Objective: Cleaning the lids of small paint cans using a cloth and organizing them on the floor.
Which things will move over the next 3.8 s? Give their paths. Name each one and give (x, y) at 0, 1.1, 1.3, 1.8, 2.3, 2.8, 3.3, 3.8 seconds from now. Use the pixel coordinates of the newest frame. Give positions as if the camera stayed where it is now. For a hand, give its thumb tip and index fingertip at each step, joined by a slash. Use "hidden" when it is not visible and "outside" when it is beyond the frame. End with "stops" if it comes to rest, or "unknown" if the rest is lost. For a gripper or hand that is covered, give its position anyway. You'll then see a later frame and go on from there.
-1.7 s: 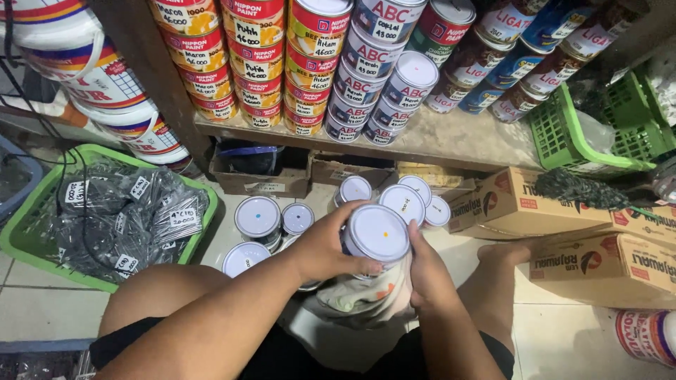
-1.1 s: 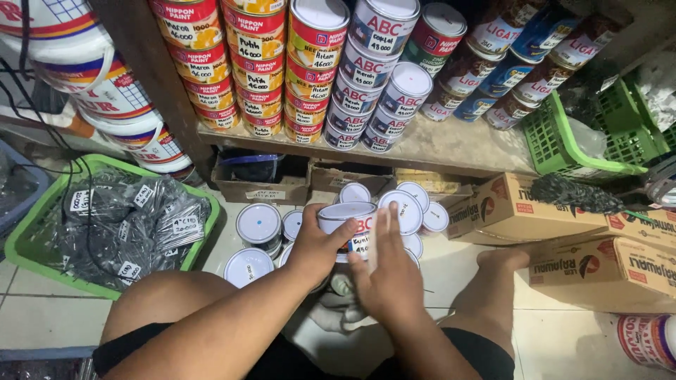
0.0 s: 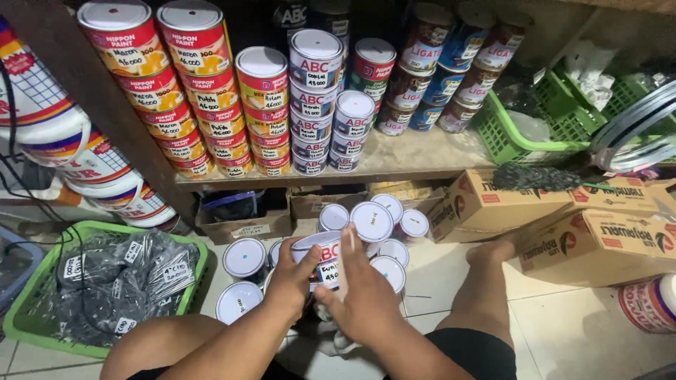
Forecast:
ABC paint can with yellow dot on lid: (319, 260) (335, 268) (335, 256) (336, 255) (330, 258) (326, 261) (338, 266) (348, 270)
beige cleaning cloth: (333, 329) (371, 331) (356, 313) (357, 312) (358, 309) (357, 322) (365, 323) (367, 319)
left hand: (317, 245)/(308, 241) (325, 254)/(320, 247) (335, 252)/(320, 240) (334, 264)/(312, 233) (329, 266)/(314, 237) (333, 269)/(314, 239) (347, 275)/(325, 242) (357, 275)/(332, 246)
right hand: (315, 288)/(344, 231) (347, 284)/(359, 227) (339, 279)/(363, 227) (337, 277)/(354, 220) (357, 253)/(350, 227) (341, 269)/(351, 227) (368, 268)/(362, 235) (387, 277)/(376, 251)

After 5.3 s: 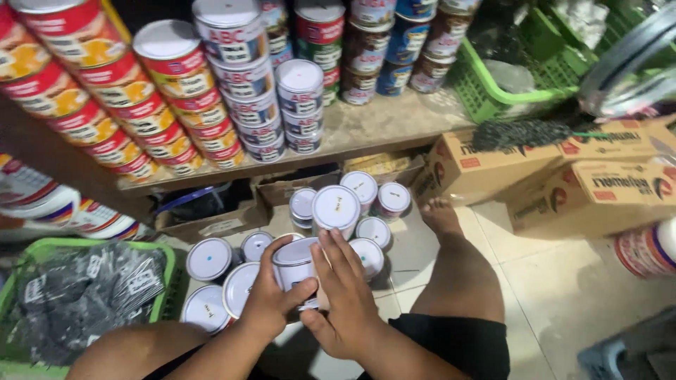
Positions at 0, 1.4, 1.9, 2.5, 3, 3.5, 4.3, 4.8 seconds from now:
beige cleaning cloth: (320, 301) (327, 272) (315, 282) (323, 330) (310, 334) (312, 335) (317, 334) (319, 333)
left hand: (313, 282)/(292, 240) (309, 282)/(291, 233) (302, 280)/(284, 236) (313, 282)/(293, 239) (317, 284)/(302, 247) (316, 289)/(304, 251) (316, 289)/(302, 245) (315, 288)/(298, 239)
right hand: (310, 309)/(316, 243) (306, 289)/(326, 218) (293, 306)/(319, 225) (306, 272)/(333, 208) (302, 281)/(323, 215) (299, 286)/(319, 218) (308, 272)/(327, 208) (334, 257)/(335, 217)

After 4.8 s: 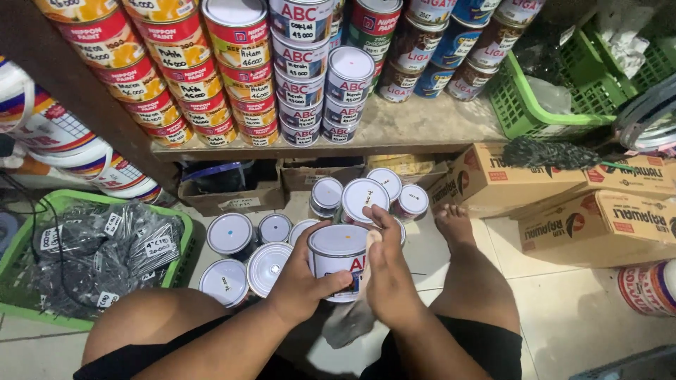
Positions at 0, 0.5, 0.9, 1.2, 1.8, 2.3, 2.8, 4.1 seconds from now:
ABC paint can with yellow dot on lid: (340, 260) (346, 269) (338, 244) (345, 248) (339, 252) (345, 266) (341, 263) (324, 255)
beige cleaning cloth: (351, 319) (358, 325) (343, 316) (361, 299) (338, 290) (340, 322) (326, 325) (331, 316)
left hand: (348, 275)/(329, 226) (348, 292)/(337, 225) (354, 273)/(317, 211) (363, 284)/(327, 215) (351, 290)/(333, 219) (351, 299)/(342, 231) (347, 294)/(334, 230) (330, 265)/(316, 229)
right hand: (377, 247)/(374, 209) (383, 227)/(361, 205) (356, 244)/(368, 218) (382, 254)/(379, 208) (350, 259)/(343, 239) (347, 267)/(342, 258) (337, 263)/(333, 255) (363, 238)/(367, 233)

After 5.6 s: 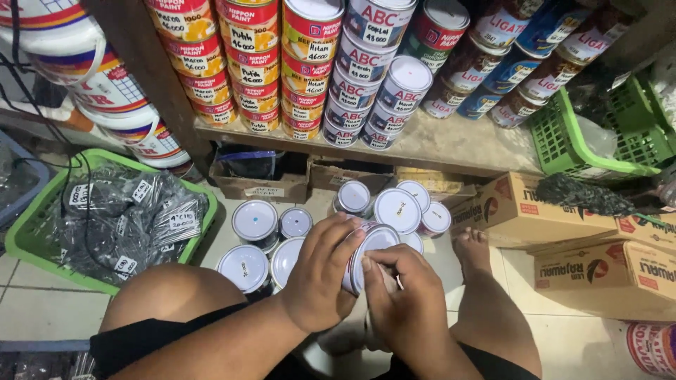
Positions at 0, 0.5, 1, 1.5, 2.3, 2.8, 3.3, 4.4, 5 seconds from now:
ABC paint can with yellow dot on lid: (367, 256) (362, 249) (364, 253) (361, 252) (368, 261) (370, 262) (373, 268) (369, 271) (361, 249)
beige cleaning cloth: (351, 329) (366, 314) (346, 326) (355, 323) (377, 309) (376, 313) (390, 309) (372, 323) (374, 313)
left hand: (348, 272)/(361, 233) (356, 260)/(375, 240) (356, 271)/(362, 231) (372, 280)/(350, 217) (382, 282)/(363, 229) (374, 271)/(369, 236) (357, 284)/(380, 249) (378, 290)/(368, 238) (369, 287)/(345, 210)
right hand: (368, 262)/(367, 259) (384, 248)/(385, 253) (355, 285)/(357, 271) (388, 288)/(368, 287) (409, 258)/(406, 248) (405, 255)/(406, 264) (407, 256)/(410, 254) (399, 266)/(397, 256) (406, 268)/(400, 263)

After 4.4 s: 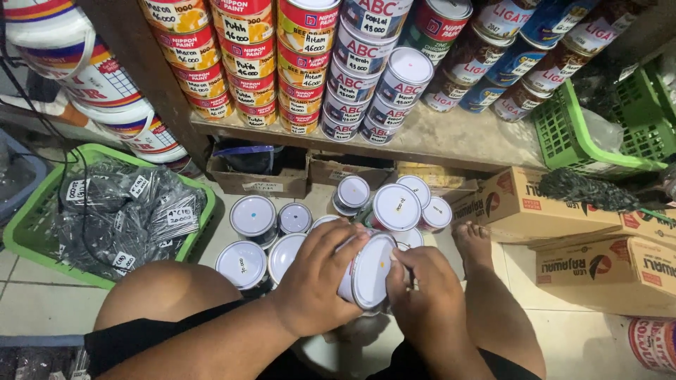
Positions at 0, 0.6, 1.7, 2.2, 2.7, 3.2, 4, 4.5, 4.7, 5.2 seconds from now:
ABC paint can with yellow dot on lid: (367, 270) (359, 248) (346, 234) (384, 244) (417, 193) (435, 93) (422, 53) stops
beige cleaning cloth: (370, 322) (372, 312) (408, 280) stops
left hand: (375, 289)/(365, 237) (367, 287)/(343, 208) (352, 254)/(332, 201) (379, 257)/(377, 198) (412, 206)/(407, 148) (423, 123)/(408, 88) (421, 107)/(394, 69) (419, 106)/(395, 73) (415, 105)/(393, 74) (411, 110)/(390, 79)
right hand: (398, 265)/(396, 255) (405, 268)/(399, 263) (407, 245)/(403, 237) (429, 278)/(418, 212) (422, 219)/(451, 168) (424, 111)/(480, 75) (409, 62)/(455, 34) (402, 74)/(443, 44) stops

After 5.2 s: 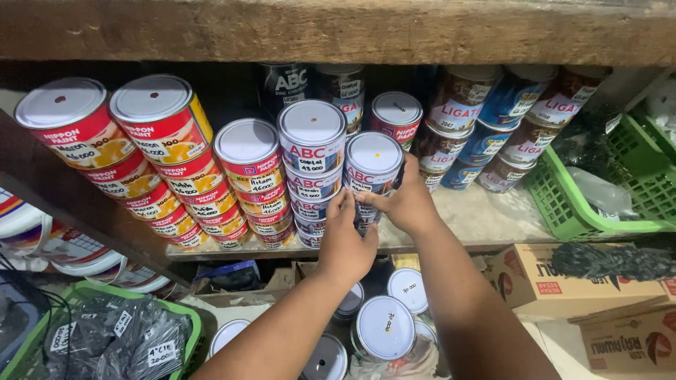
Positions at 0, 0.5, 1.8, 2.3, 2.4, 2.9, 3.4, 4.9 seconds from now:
beige cleaning cloth: (401, 364) (401, 364) outside outside outside outside outside outside
left hand: (372, 227)/(347, 195) (372, 242)/(349, 215) outside outside outside outside outside (338, 303)/(344, 289)
right hand: (356, 193)/(396, 154) (367, 191)/(426, 148) (523, 355)/(504, 324) outside/(424, 352) outside/(414, 348) outside/(418, 353) outside/(414, 379) (421, 368)/(437, 341)

